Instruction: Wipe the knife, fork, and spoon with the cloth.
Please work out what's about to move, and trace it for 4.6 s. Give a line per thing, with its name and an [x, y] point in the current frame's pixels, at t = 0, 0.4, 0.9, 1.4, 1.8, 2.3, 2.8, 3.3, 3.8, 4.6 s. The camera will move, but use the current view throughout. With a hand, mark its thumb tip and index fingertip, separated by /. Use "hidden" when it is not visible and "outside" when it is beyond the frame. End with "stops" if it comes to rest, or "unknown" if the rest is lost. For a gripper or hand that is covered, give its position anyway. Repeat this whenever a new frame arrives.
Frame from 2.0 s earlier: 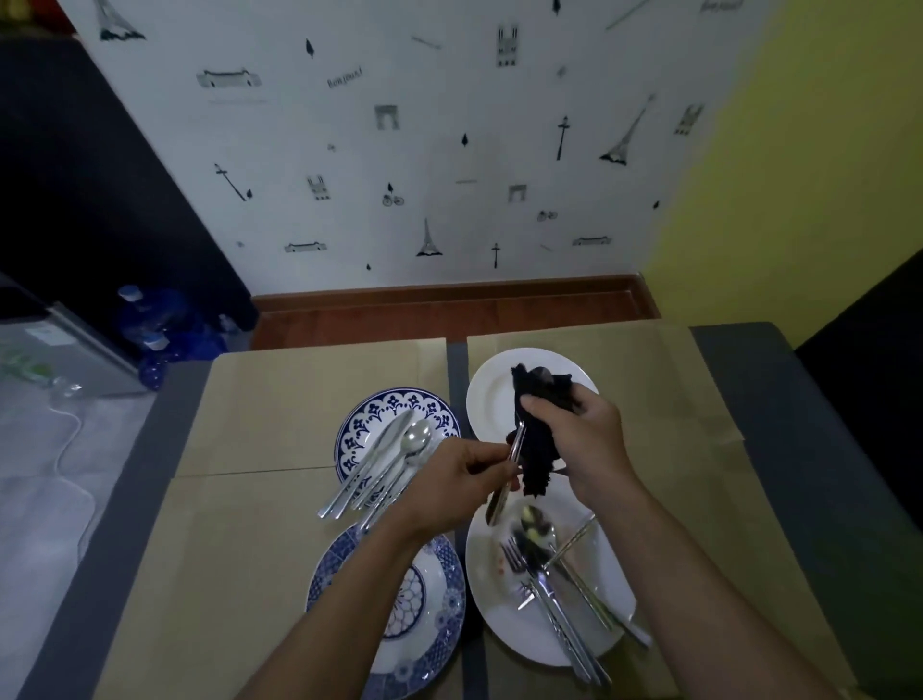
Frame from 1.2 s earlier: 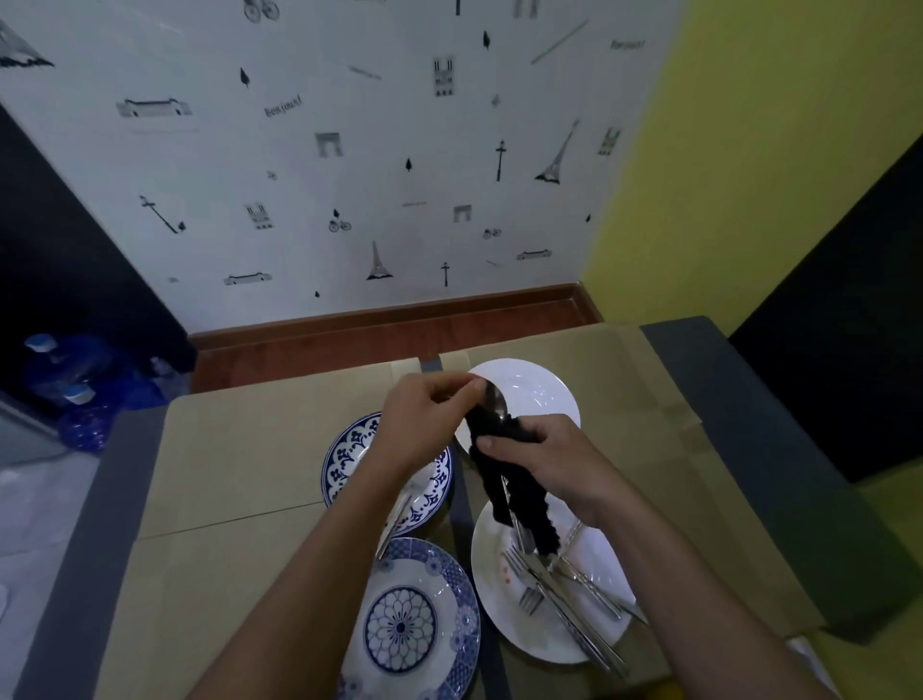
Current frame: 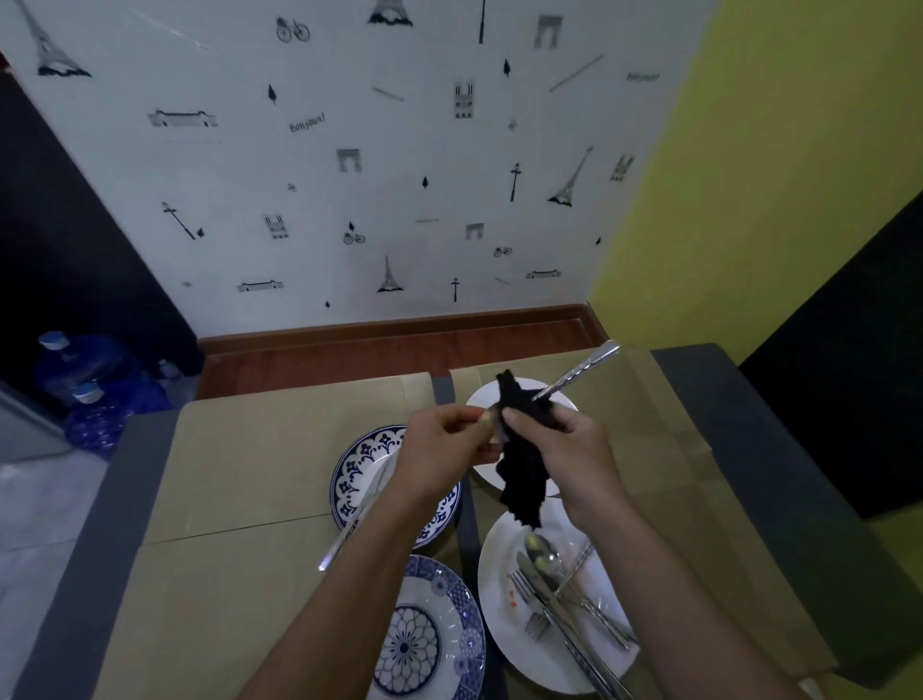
black cloth: [522, 450] [520, 458] [536, 433] [516, 460] [522, 468] [536, 441] [532, 450] [530, 454] [538, 460] [632, 534]
metal spoon: [549, 391] [540, 393] [546, 383] [544, 396] [546, 409] [508, 431] [396, 412] [391, 425] [390, 429] [397, 444]
metal fork: [555, 629] [555, 629] [555, 629] [555, 629] [555, 629] [555, 629] [555, 629] [555, 629] [555, 629] [568, 648]
left hand: [488, 424]/[496, 424] [490, 438]/[494, 445] [495, 430]/[496, 434] [488, 435]/[495, 439] [497, 446]/[499, 448] [452, 465]/[457, 459] [373, 461]/[372, 456] [372, 471]/[372, 478] [377, 467]/[368, 464] [569, 602]/[549, 630]
right hand: [506, 415]/[509, 412] [501, 423]/[504, 417] [520, 396]/[523, 388] [495, 426]/[497, 423] [500, 433]/[501, 433] [529, 409]/[530, 409] [525, 425]/[525, 424] [523, 428]/[522, 427] [530, 430]/[536, 431] [625, 494]/[619, 489]

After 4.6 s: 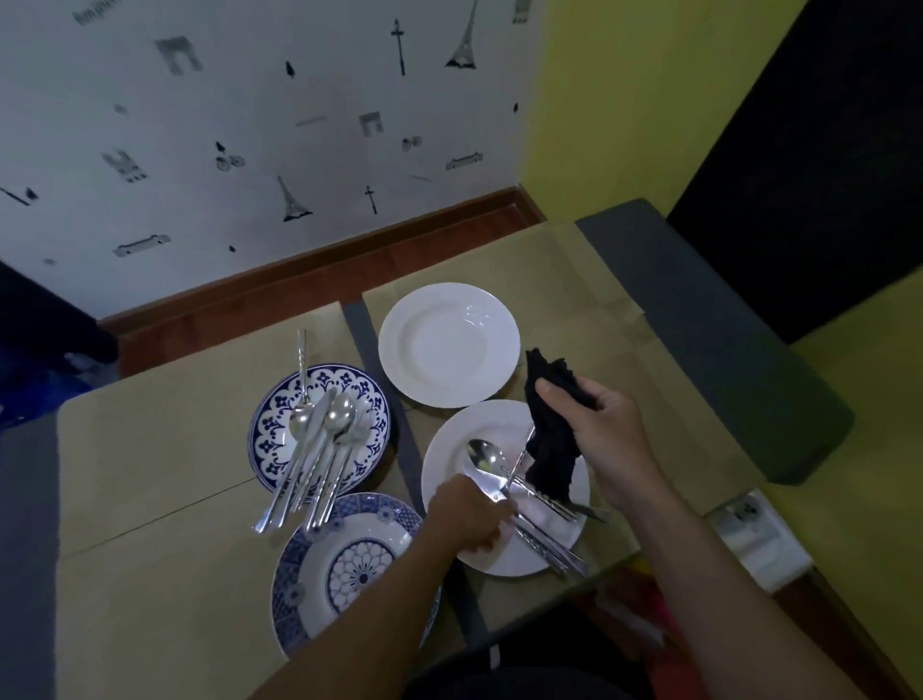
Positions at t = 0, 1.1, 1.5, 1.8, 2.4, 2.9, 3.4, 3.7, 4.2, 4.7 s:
black cloth: [552, 426] [514, 447] [500, 415] [495, 391] [487, 395] [472, 433] [517, 422] [506, 356] [468, 380] [476, 361]
metal fork: [522, 535] [479, 437] [478, 419] [474, 416] [471, 410] [470, 437] [437, 365] [469, 323] [474, 312] [476, 306]
left hand: [514, 497]/[499, 526] [481, 430]/[483, 445] [479, 415]/[483, 427] [479, 406]/[483, 420] [467, 399]/[475, 411] [423, 340]/[430, 348] [340, 332]/[352, 331] [400, 358]/[403, 354] [440, 368]/[440, 373] [441, 368]/[448, 363]
right hand: [540, 386]/[535, 382] [494, 402]/[487, 408] [475, 373]/[480, 373] [470, 361]/[476, 349] [469, 355]/[460, 370] [432, 393]/[433, 397] [467, 385]/[469, 381] [496, 312]/[499, 308] [453, 318]/[448, 331] [452, 318]/[452, 306]

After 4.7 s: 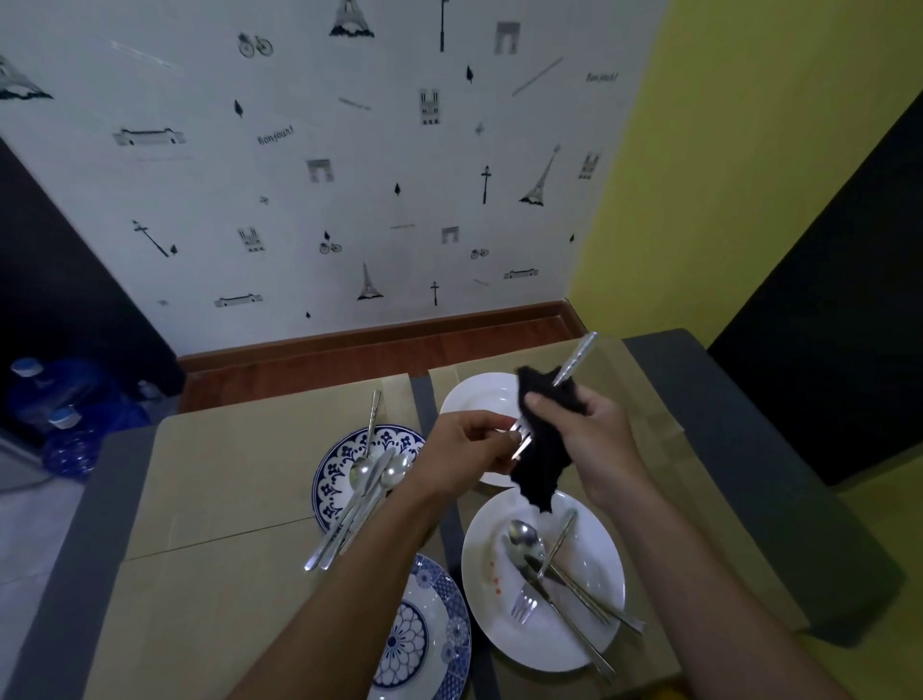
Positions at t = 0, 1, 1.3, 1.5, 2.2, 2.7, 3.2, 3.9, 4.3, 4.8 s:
black cloth: [544, 437] [537, 427] [533, 435] [532, 440] [545, 431] [538, 451] [542, 459] [605, 494] [638, 516] [623, 515]
metal fork: [552, 391] [530, 407] [534, 398] [530, 406] [417, 428] [364, 434] [369, 442] stops
metal table knife: [561, 613] [561, 613] [561, 613] [561, 613] [561, 613] [561, 613] [561, 613] [561, 613] [564, 624] [538, 600]
left hand: [513, 439]/[519, 435] [503, 445]/[501, 454] [511, 426]/[513, 436] [509, 428]/[505, 444] [405, 452]/[411, 452] [355, 446]/[348, 449] [355, 467]/[358, 472] [493, 498]/[491, 503] [569, 603]/[548, 614] [549, 606]/[544, 616]
right hand: [529, 398]/[530, 389] [538, 392]/[530, 397] [517, 406]/[519, 400] [524, 404]/[518, 413] [540, 403]/[539, 407] [529, 425]/[526, 430] [534, 428]/[530, 432] [600, 458]/[590, 470] [634, 478]/[623, 491] [616, 477]/[608, 498]

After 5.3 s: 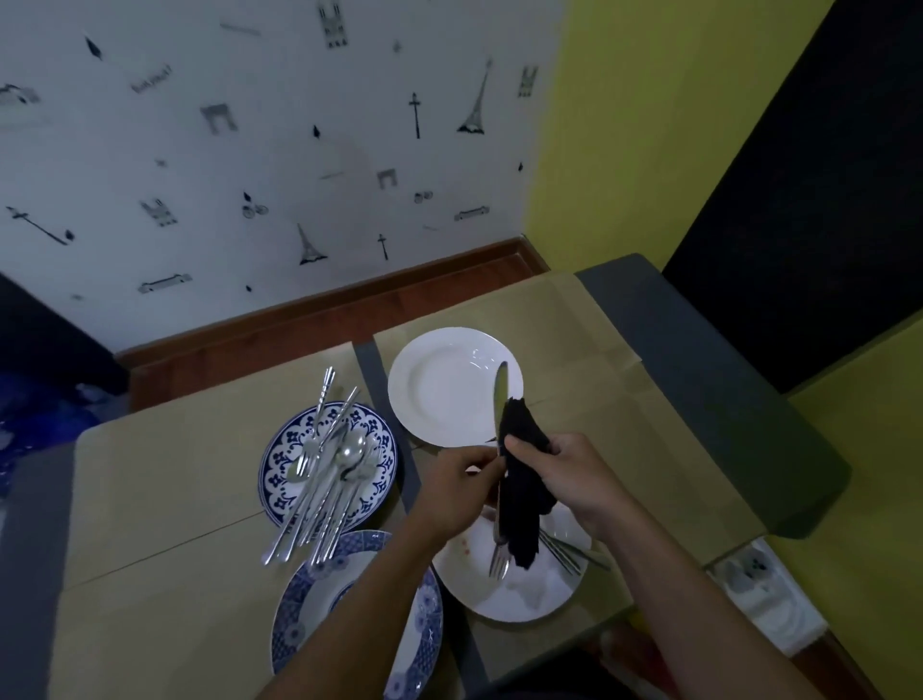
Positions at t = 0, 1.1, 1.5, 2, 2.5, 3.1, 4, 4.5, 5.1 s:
black cloth: [522, 479] [508, 418] [509, 419] [518, 410] [509, 412] [510, 411] [491, 443] [526, 465] [542, 387]
metal table knife: [500, 452] [491, 430] [488, 426] [483, 431] [484, 413] [490, 419] [493, 464] [477, 408] [498, 353]
left hand: [502, 452]/[516, 465] [489, 431]/[500, 439] [487, 434]/[495, 431] [488, 444]/[484, 449] [482, 430]/[487, 425] [489, 434]/[494, 431] [449, 356]/[459, 374] [386, 339]/[392, 345] [415, 370]/[422, 371]
right hand: [507, 438]/[508, 465] [475, 390]/[487, 380] [484, 386]/[492, 390] [483, 378]/[496, 381] [478, 392]/[489, 401] [497, 370]/[496, 370] [465, 402]/[454, 404] [488, 423]/[487, 434] [541, 340]/[535, 350]

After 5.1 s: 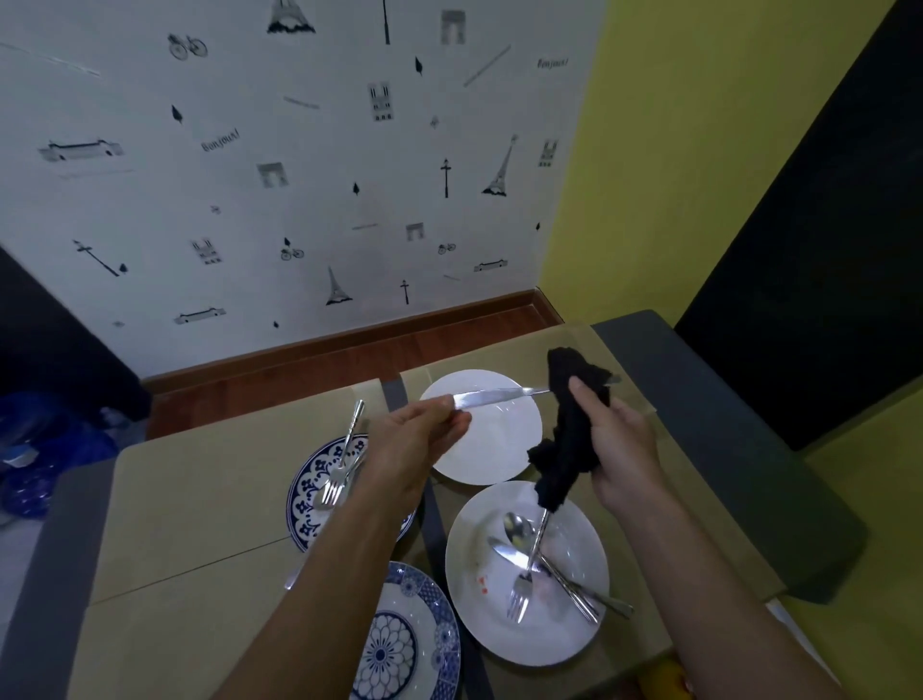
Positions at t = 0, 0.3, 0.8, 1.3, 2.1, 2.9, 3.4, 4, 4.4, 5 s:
black cloth: [568, 426] [531, 450] [537, 434] [525, 429] [513, 444] [515, 449] [542, 471] [600, 504] [613, 543] [591, 514]
metal table knife: [528, 393] [544, 382] [535, 396] [507, 420] [361, 434] [360, 459] [362, 458] [355, 472] stops
metal fork: [531, 561] [531, 561] [531, 561] [531, 561] [531, 561] [531, 561] [531, 561] [531, 561] [533, 556] [538, 491]
left hand: [452, 404]/[457, 405] [498, 433]/[497, 431] [504, 442]/[505, 456] [481, 457]/[487, 458] [352, 458]/[351, 453] [348, 478]/[338, 470] [357, 481]/[357, 473] [501, 529]/[494, 519] [542, 546]/[526, 546] [538, 489]/[539, 494]
right hand: [568, 382]/[562, 392] [514, 407]/[513, 401] [529, 391]/[525, 385] [516, 392]/[513, 384] [505, 412]/[502, 411] [507, 416]/[503, 413] [536, 431]/[530, 425] [593, 454]/[584, 456] [601, 506]/[594, 510] [581, 481]/[567, 462]

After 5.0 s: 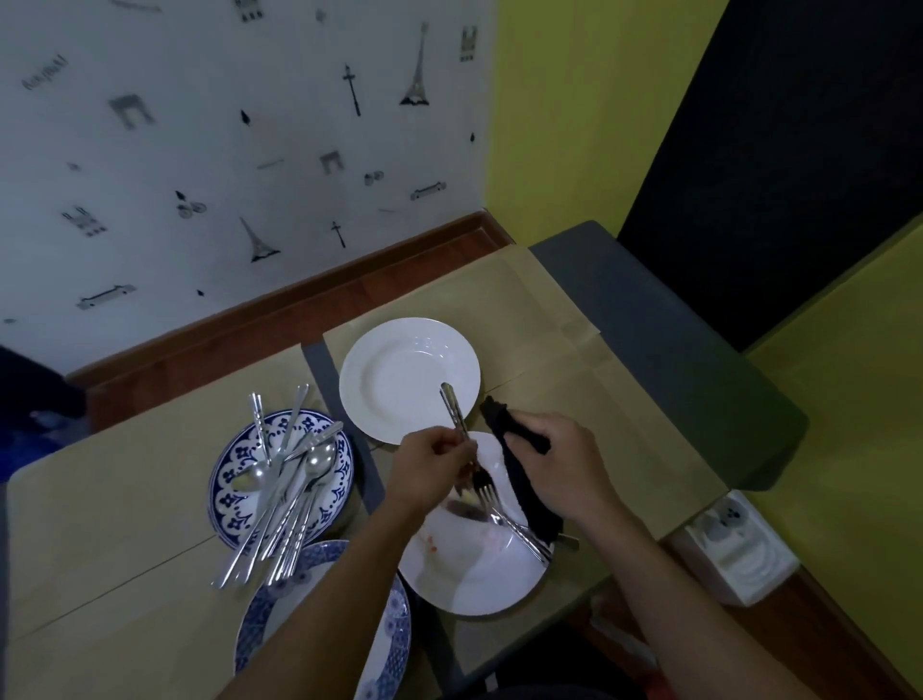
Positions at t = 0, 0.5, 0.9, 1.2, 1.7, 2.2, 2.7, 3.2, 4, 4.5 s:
black cloth: [522, 466] [476, 446] [495, 426] [510, 377] [468, 401] [475, 399] [474, 395] [459, 419] [470, 455] [448, 384]
metal fork: [469, 447] [423, 391] [421, 391] [432, 410] [440, 380] [439, 405] [436, 413] [429, 404] [383, 392] [450, 317]
left hand: [470, 444]/[471, 450] [423, 388]/[422, 399] [408, 386]/[411, 386] [426, 417]/[431, 397] [436, 397]/[442, 398] [439, 423]/[445, 425] [435, 435]/[441, 439] [424, 420]/[432, 428] [309, 331]/[321, 334] [407, 378]/[411, 375]
right hand: [510, 433]/[494, 414] [462, 432]/[454, 398] [471, 399]/[461, 385] [497, 348]/[500, 333] [472, 362]/[453, 375] [444, 354]/[455, 351] [443, 350]/[451, 347] [421, 384]/[423, 391] [422, 424]/[417, 432] [421, 343]/[426, 343]

